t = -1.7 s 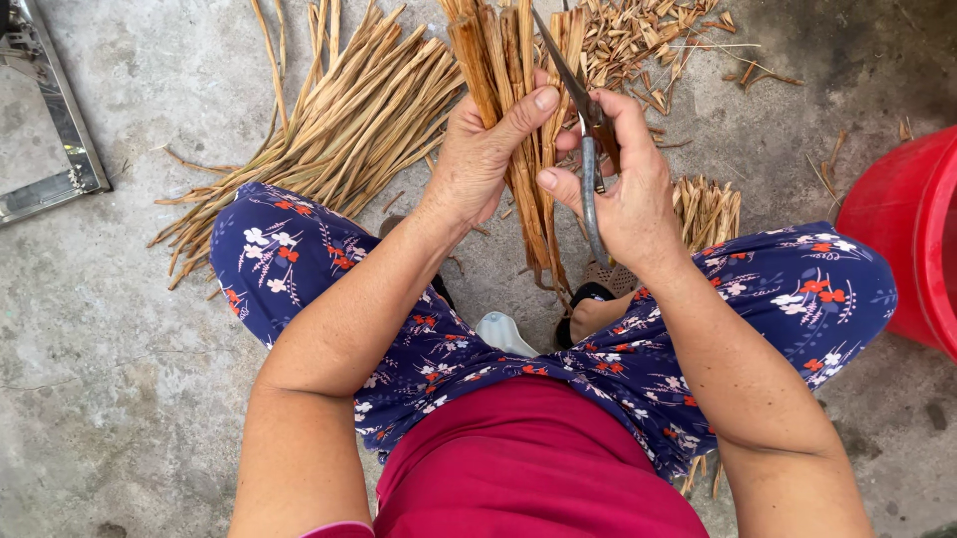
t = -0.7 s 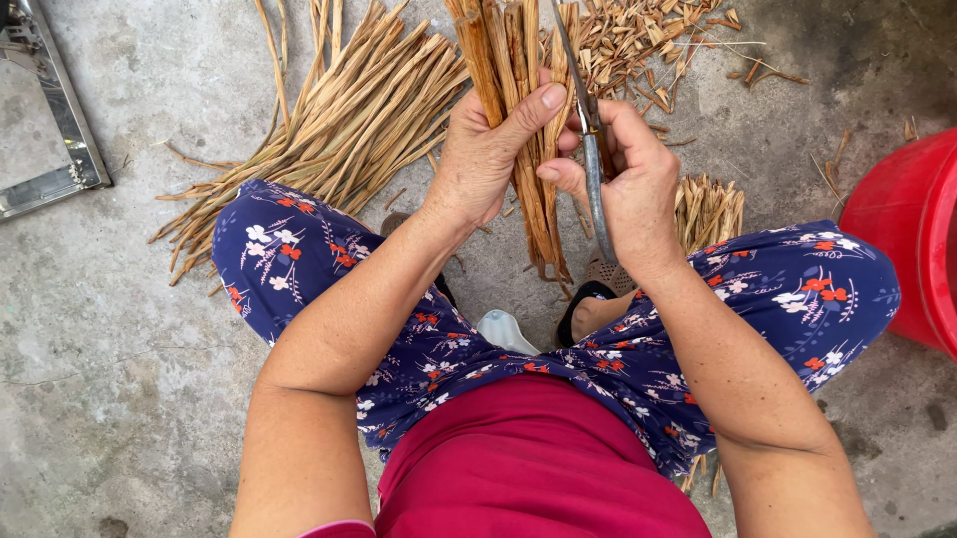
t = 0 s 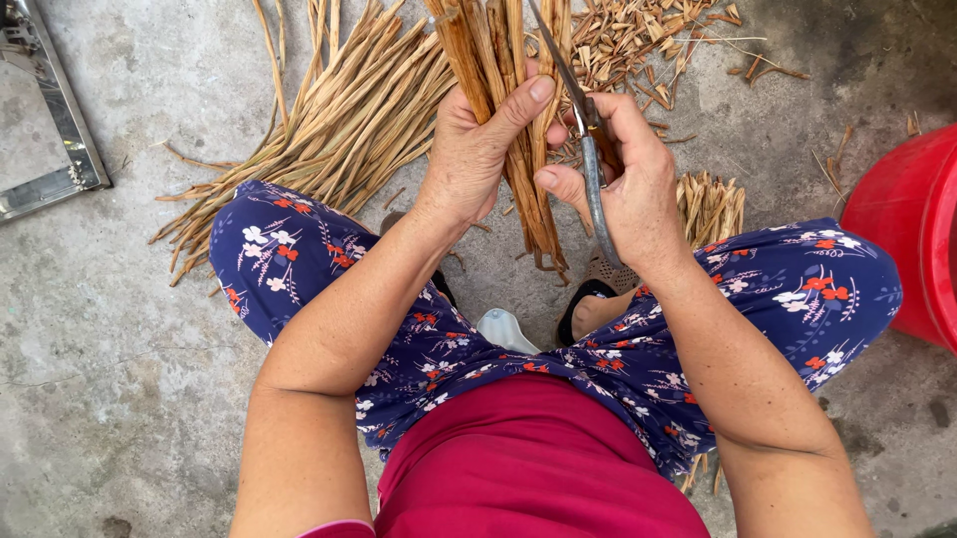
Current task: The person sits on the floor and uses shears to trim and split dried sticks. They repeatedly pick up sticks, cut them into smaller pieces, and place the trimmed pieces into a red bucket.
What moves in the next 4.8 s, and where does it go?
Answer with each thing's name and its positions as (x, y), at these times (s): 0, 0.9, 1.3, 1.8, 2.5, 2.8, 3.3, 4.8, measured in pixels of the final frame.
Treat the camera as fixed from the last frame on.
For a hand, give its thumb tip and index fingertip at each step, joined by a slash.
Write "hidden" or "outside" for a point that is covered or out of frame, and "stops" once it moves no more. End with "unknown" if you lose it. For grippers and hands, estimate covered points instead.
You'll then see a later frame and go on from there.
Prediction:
metal shears: (585, 120) (599, 112) (651, 93) (687, 99) (701, 73) (713, 73) (694, 97) (623, 103)
bundle of dried stalks: (516, 111) (524, 121) (536, 136) (547, 138) (559, 145) (552, 151) (536, 139) (521, 127)
left hand: (536, 88)/(543, 76) (550, 100)/(555, 90) (569, 120)/(579, 98) (585, 138)/(592, 126) (578, 132)/(610, 139) (570, 135)/(597, 140) (573, 135)/(580, 111) (549, 104)/(554, 87)
right hand: (533, 174)/(572, 113) (552, 144)/(574, 119) (583, 116)/(627, 75) (610, 106)/(663, 74) (615, 105)/(659, 58) (626, 100)/(666, 56) (608, 107)/(662, 67) (556, 157)/(614, 78)

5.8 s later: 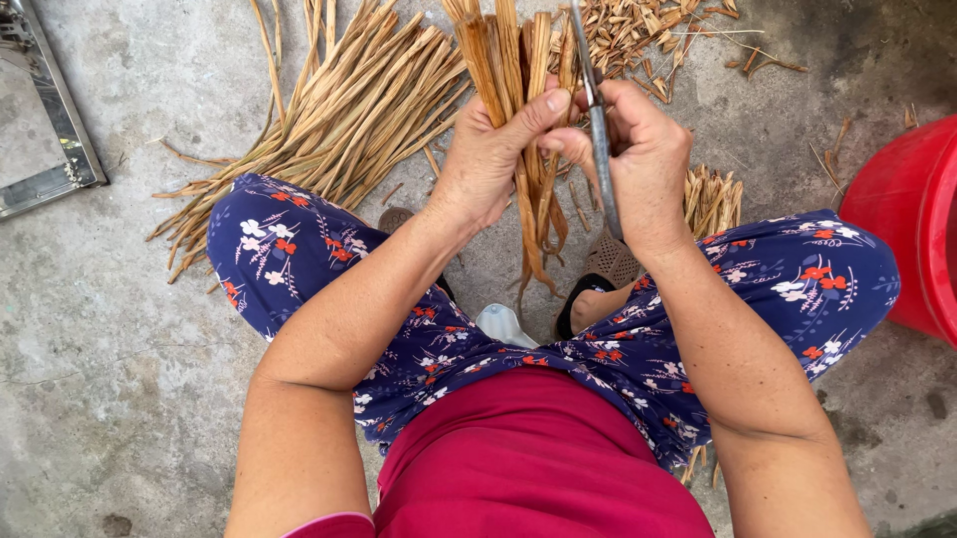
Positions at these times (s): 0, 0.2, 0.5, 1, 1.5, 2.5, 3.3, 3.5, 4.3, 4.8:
metal shears: (595, 105) (651, 84) (673, 92) (690, 61) (670, 62) (585, 101) (632, 79) (677, 59) (684, 64) (533, 121)
bundle of dried stalks: (523, 123) (518, 122) (537, 135) (547, 141) (545, 136) (529, 122) (543, 130) (537, 135) (528, 130) (512, 128)
left hand: (548, 96)/(556, 83) (547, 96)/(558, 81) (575, 119)/(590, 99) (564, 118)/(585, 118) (567, 119)/(584, 107) (544, 88)/(557, 78) (584, 137)/(566, 73) (574, 128)/(572, 71) (563, 104)/(569, 96) (524, 77)/(536, 72)
right hand: (549, 133)/(577, 103) (585, 100)/(618, 71) (591, 114)/(640, 66) (611, 99)/(645, 48) (596, 94)/(641, 45) (537, 132)/(574, 90) (564, 107)/(605, 64) (606, 88)/(632, 45) (611, 80)/(656, 37) (512, 155)/(537, 103)

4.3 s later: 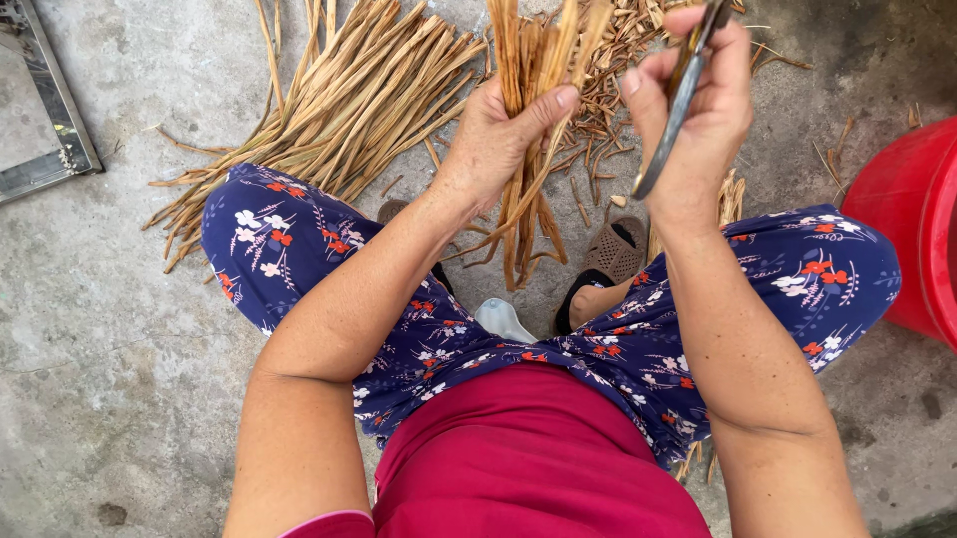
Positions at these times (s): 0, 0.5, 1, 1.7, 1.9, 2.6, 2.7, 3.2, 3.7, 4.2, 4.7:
metal shears: (694, 57) (537, 114) (656, 50) (665, 52) (673, 51) (640, 65) (669, 55) (654, 58) (596, 88) (578, 94) (621, 77)
bundle of dried stalks: (532, 123) (516, 120) (558, 139) (557, 139) (559, 138) (555, 129) (551, 130) (544, 129) (513, 105) (514, 107) (520, 109)
left hand: (569, 96)/(574, 88) (529, 68)/(542, 64) (583, 116)/(603, 116) (578, 117)/(609, 81) (582, 111)/(606, 72) (608, 129)/(585, 43) (602, 141)/(589, 51) (587, 115)/(581, 83) (538, 58)/(548, 43) (539, 63)/(544, 48) (539, 66)/(552, 47)
right hand: (619, 72)/(666, 29) (515, 147)/(542, 95) (600, 71)/(645, 22) (609, 71)/(648, 29) (612, 64)/(654, 25) (581, 86)/(628, 40) (603, 74)/(646, 31) (602, 81)/(636, 33) (542, 144)/(602, 67) (524, 146)/(575, 82) (558, 95)/(595, 63)

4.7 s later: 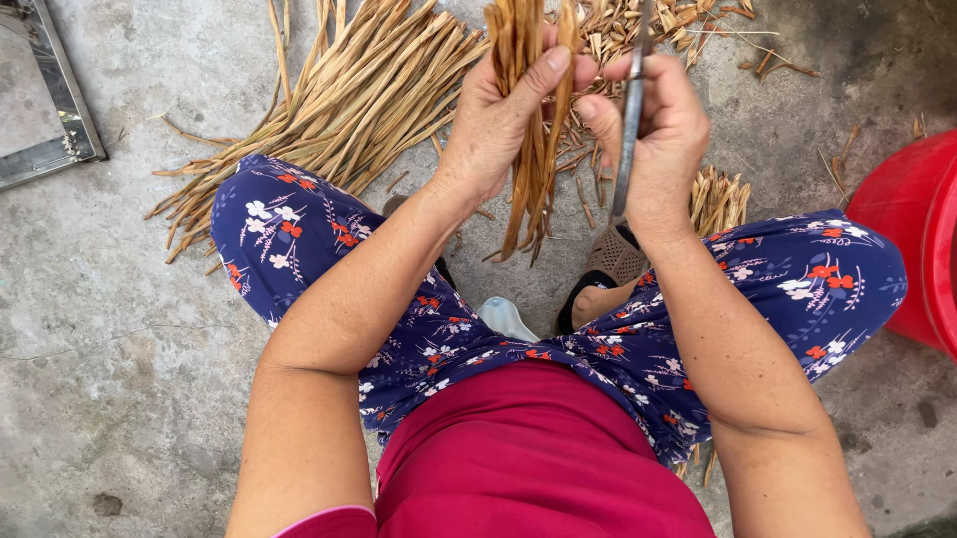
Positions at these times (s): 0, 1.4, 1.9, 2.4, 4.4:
metal shears: (636, 78) (683, 66) (686, 62) (634, 70) hidden
bundle of dried stalks: (532, 108) (558, 132) (565, 135) (550, 111) outside
left hand: (554, 64)/(566, 46) (593, 125)/(603, 52) (597, 121)/(611, 92) (589, 100)/(576, 69) (515, 107)/(527, 59)
right hand: (572, 94)/(610, 64) (608, 86)/(654, 32) (627, 77)/(666, 26) (579, 107)/(636, 27) outside

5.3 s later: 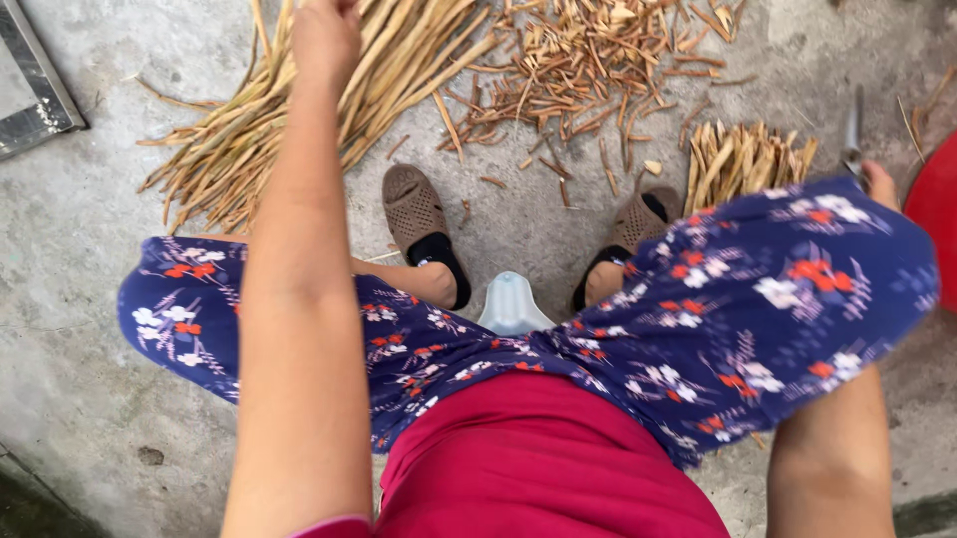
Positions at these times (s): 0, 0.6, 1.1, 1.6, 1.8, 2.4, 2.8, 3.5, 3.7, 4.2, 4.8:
metal shears: (854, 146) hidden hidden outside outside outside (786, 37) outside outside outside (622, 66)
bundle of dried stalks: hidden hidden outside outside (557, 38) outside (627, 102) (579, 130) (586, 133) (523, 111) (494, 95)
right hand: (809, 195)/(836, 182) (898, 226)/(927, 213) outside outside (597, 55)/outside outside (652, 62)/outside (691, 40)/outside (686, 62)/outside (629, 64)/outside (537, 147)/(632, 18)

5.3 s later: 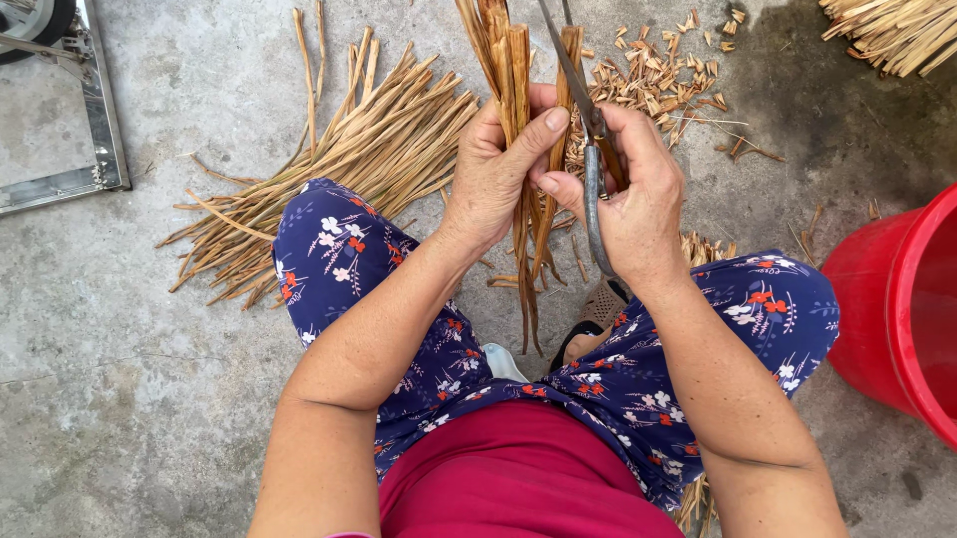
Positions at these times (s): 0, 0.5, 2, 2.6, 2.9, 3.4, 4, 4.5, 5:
metal shears: (592, 134) (662, 109) (677, 87) (584, 133) (582, 134) (653, 125) (683, 92) (682, 91) (589, 132)
bundle of dried stalks: (528, 157) (529, 159) (540, 173) (519, 165) (522, 165) (532, 166) (549, 176) (546, 169) (516, 157)
left hand: (556, 118)/(559, 100) (552, 115)/(560, 96) (576, 148)/(582, 135) (546, 111)/(548, 100) (548, 113)/(550, 103) (557, 121)/(562, 106) (588, 163)/(575, 113) (579, 157)/(577, 128) (532, 99)/(537, 89)
right hand: (536, 179)/(587, 116) (592, 133)/(629, 104) (601, 125)/(644, 72) (534, 184)/(585, 110) (534, 178)/(570, 116) (579, 140)/(626, 102) (601, 127)/(648, 72) (591, 132)/(652, 71) (539, 182)/(593, 98)

